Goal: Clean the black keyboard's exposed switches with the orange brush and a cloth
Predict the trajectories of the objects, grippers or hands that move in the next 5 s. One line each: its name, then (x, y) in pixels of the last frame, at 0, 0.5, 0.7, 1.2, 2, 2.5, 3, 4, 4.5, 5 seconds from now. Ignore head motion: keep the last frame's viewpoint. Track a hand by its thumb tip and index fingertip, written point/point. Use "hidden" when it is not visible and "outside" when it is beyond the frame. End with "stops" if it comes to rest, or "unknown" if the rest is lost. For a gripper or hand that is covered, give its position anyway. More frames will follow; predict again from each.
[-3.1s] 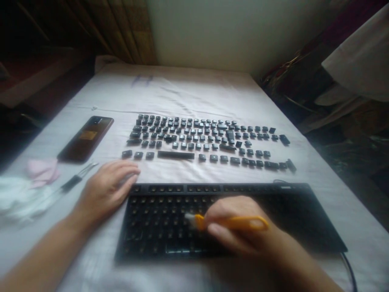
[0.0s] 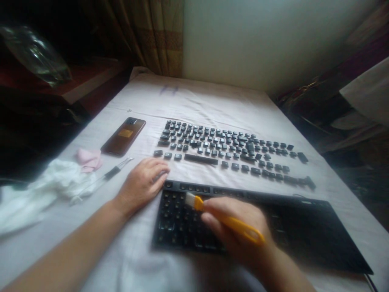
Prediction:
orange brush: (222, 217) (209, 222) (214, 228) (207, 220) (242, 219) (246, 223) (240, 227) (256, 223) (297, 197) (298, 187)
right hand: (208, 212)/(204, 213) (197, 221)/(193, 221) (197, 222)/(196, 228) (197, 219)/(191, 222) (231, 216)/(223, 219) (237, 220)/(231, 227) (224, 220)/(223, 231) (243, 218)/(240, 228) (277, 194)/(270, 189) (285, 181)/(279, 185)

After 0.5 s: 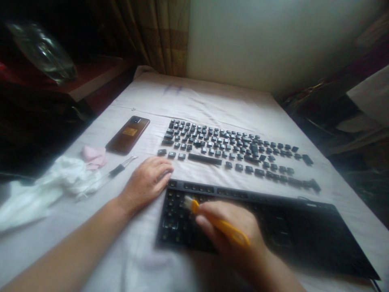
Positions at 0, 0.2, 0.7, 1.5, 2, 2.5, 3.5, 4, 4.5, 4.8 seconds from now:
orange brush: (215, 221) (220, 228) (212, 220) (248, 220) (252, 224) (246, 228) (262, 225) (305, 199) (305, 189) (296, 192)
left hand: (169, 173)/(173, 171) (170, 174)/(173, 171) (169, 173)/(173, 172) (169, 174)/(173, 171) (170, 173)/(173, 170) (170, 174)/(173, 171) (169, 175)/(172, 170) (168, 174)/(170, 170) (169, 170)/(170, 164) (173, 166)/(174, 162)
right hand: (203, 220)/(199, 220) (203, 222)/(201, 227) (202, 218)/(196, 221) (237, 216)/(229, 219) (242, 220)/(236, 227) (230, 220)/(228, 231) (248, 218)/(246, 229) (283, 195)/(277, 191) (292, 183)/(285, 186) (288, 189)/(282, 195)

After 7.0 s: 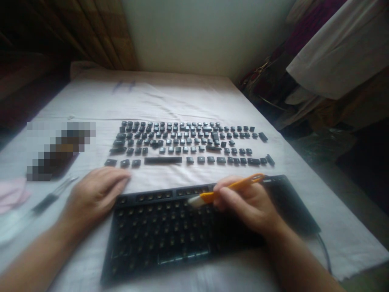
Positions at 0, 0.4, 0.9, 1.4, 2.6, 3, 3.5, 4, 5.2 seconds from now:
orange brush: (226, 190) (223, 192) (217, 197) (238, 201) (205, 207) (248, 180) (249, 180) (237, 182) (238, 182)
right hand: (220, 188)/(214, 193) (213, 192)/(208, 193) (209, 198)/(202, 202) (213, 201)/(209, 197) (196, 210)/(187, 213) (238, 175)/(231, 181) (238, 175)/(240, 189) (224, 177)/(230, 192) (226, 178)/(229, 192)

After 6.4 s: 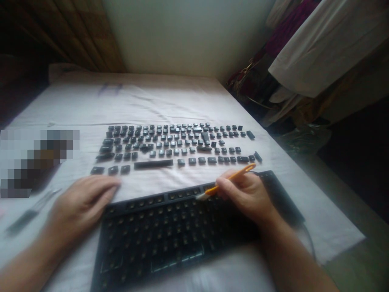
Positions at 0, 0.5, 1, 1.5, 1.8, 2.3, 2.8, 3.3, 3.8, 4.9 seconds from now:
orange brush: (227, 182) (236, 178) (233, 179) (233, 182) (234, 180) (235, 181) (235, 183) (230, 185) (248, 177) (246, 178)
right hand: (215, 179)/(221, 193) (225, 171)/(231, 191) (220, 174)/(226, 187) (219, 177)/(225, 188) (220, 176)/(229, 187) (222, 178)/(228, 186) (223, 181)/(226, 188) (219, 183)/(223, 194) (238, 170)/(239, 178) (234, 174)/(237, 181)

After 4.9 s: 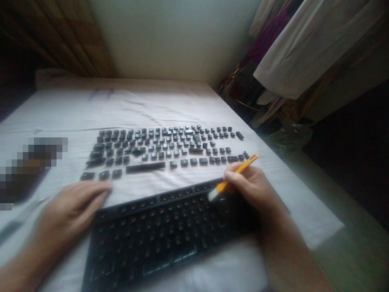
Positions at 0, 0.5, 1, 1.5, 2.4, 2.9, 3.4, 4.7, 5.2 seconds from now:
orange brush: (233, 176) (230, 180) (230, 180) (269, 156) (265, 173) (231, 179) (227, 183) (228, 180) (233, 178)
black keyboard without keycaps: (190, 224) (190, 224) (190, 224) (190, 224) (174, 232) stops
left hand: (104, 198)/(110, 190) (104, 198)/(109, 189) (103, 199)/(108, 190) (102, 199)/(106, 192) (92, 199)/(97, 193) (89, 197)/(94, 194) unknown
right hand: (222, 173)/(226, 179) (220, 176)/(224, 182) (220, 176)/(224, 185) (262, 149)/(260, 153) (250, 168)/(248, 170) (223, 180)/(221, 181) (220, 187)/(217, 186) (220, 179)/(219, 182) (223, 178)/(223, 182)

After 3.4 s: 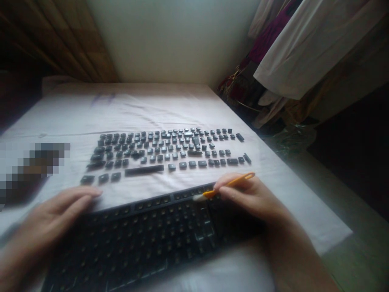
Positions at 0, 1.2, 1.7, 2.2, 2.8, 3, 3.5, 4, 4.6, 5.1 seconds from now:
orange brush: (224, 187) (226, 183) (230, 181) (228, 186) (228, 186) (234, 180) (225, 190) (225, 188) (227, 191) (228, 189)
right hand: (217, 191)/(215, 190) (217, 183)/(217, 185) (221, 181)/(220, 185) (221, 183)/(220, 187) (222, 184)/(221, 187) (225, 178)/(226, 184) (217, 192)/(215, 193) (216, 191)/(215, 192) (219, 191)/(218, 194) (220, 191)/(217, 192)

